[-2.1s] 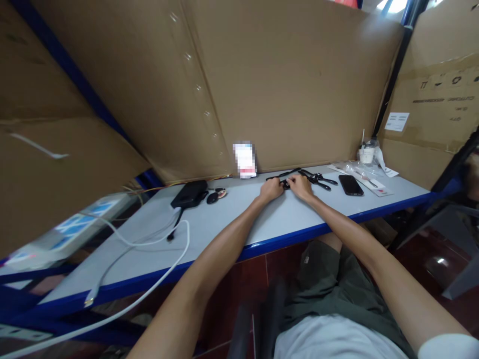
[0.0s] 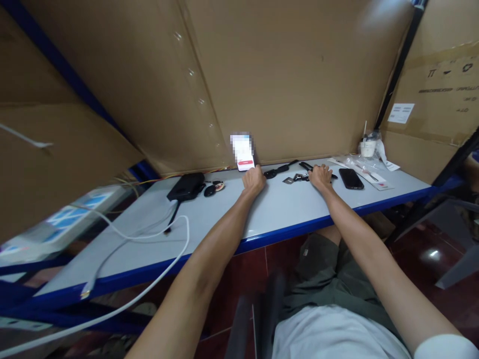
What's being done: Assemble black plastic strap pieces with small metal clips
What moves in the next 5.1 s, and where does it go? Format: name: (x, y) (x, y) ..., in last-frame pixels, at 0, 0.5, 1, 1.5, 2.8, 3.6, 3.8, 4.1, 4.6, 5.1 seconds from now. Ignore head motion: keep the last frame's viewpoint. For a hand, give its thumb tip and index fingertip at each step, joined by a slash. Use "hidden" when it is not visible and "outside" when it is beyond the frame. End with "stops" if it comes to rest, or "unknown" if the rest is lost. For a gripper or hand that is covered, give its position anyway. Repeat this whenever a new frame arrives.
black two-handled strap piece: (310, 169) (311, 172) (311, 171) (312, 167) (284, 173) stops
left hand: (260, 175)/(262, 173) (299, 187)/(301, 178) (296, 185)/(295, 184) (286, 180)/(287, 178) (279, 177)/(274, 184) (282, 179)/(282, 178) stops
right hand: (311, 171)/(314, 170) (315, 169)/(316, 169) (314, 171)/(317, 171) (311, 167)/(313, 164) (296, 178)/(296, 175) (286, 175)/(288, 180) (286, 175)/(288, 182) (287, 172)/(288, 181) (286, 169)/(285, 173) (286, 174)/(288, 176)

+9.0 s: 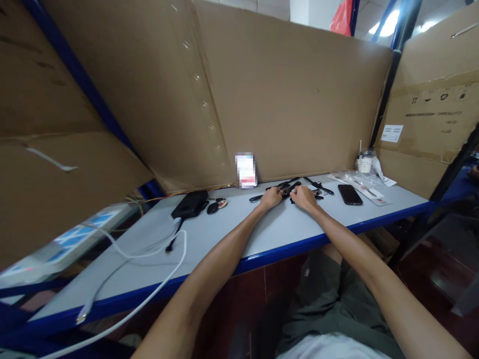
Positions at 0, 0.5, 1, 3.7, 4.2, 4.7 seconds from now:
right hand: (293, 193)/(295, 195) (298, 189)/(298, 192) (302, 188)/(301, 191) unknown

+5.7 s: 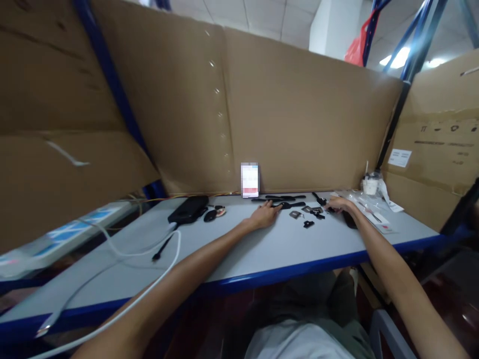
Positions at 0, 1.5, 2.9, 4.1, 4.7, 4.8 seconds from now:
black two-handled strap piece: (323, 202) (277, 202) (275, 208) stops
left hand: (278, 210)/(283, 204) (272, 204)/(273, 210) stops
right hand: (326, 206)/(329, 207) (275, 200)/(280, 206) (276, 205)/(279, 208) (281, 206)/(273, 205) stops

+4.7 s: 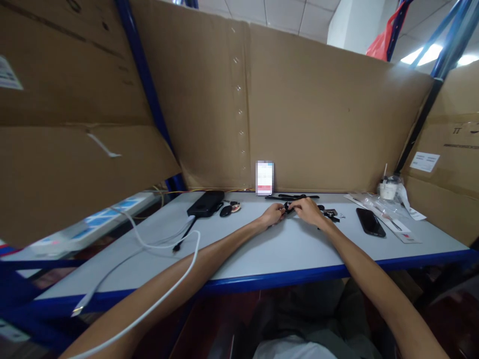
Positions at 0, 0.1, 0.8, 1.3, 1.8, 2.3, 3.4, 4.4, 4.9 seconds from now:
right hand: (296, 207)/(287, 208) (297, 206)/(288, 207) (297, 207)/(285, 207) (298, 206)/(287, 205) (297, 206)/(286, 207) (298, 204)/(288, 204) (300, 200)/(294, 197) (296, 208)/(291, 208) (296, 210)/(290, 207)

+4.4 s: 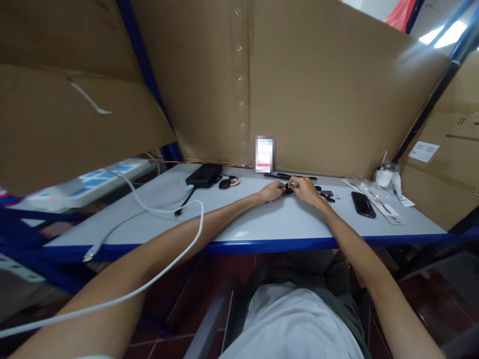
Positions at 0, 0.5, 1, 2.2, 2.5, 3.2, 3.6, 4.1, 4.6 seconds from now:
black two-handled strap piece: (288, 188) (289, 188) (289, 190) (284, 184) (289, 186) (278, 174) (276, 178) (279, 187) (279, 188)
right hand: (293, 188)/(288, 187) (293, 189)/(288, 186) (300, 190)/(296, 189) (295, 193)/(298, 198) (298, 177)/(298, 178) (302, 173)/(301, 176) (289, 190)/(292, 192) (318, 184)/(317, 186) (319, 184)/(315, 186)

